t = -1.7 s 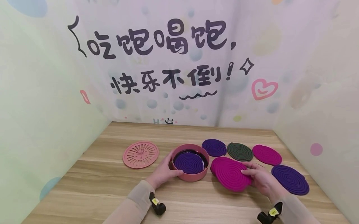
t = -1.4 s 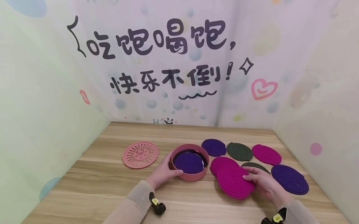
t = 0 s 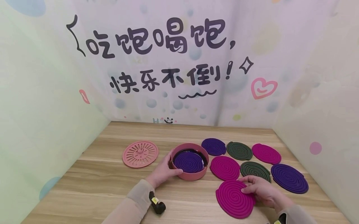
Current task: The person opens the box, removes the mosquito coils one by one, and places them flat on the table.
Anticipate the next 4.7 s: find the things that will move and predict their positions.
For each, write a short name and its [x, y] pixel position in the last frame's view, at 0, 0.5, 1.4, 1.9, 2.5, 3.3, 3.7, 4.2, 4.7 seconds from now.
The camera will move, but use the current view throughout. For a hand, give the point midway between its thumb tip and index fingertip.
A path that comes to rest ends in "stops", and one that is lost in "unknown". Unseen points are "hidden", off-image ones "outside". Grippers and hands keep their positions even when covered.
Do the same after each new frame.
magenta mosquito coil: [236, 198] [236, 200] [236, 200] [236, 200] [236, 199] [227, 205] stops
right hand: [238, 186] [239, 186] [240, 186] [240, 185] [241, 185] [220, 157] [206, 149] [196, 148] [192, 149]

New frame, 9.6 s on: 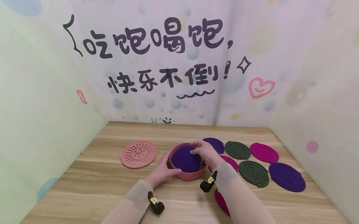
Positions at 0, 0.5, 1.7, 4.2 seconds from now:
purple mosquito coil: [188, 159] [189, 156] [227, 161] hidden
right hand: [189, 148] [194, 145] [233, 151] unknown

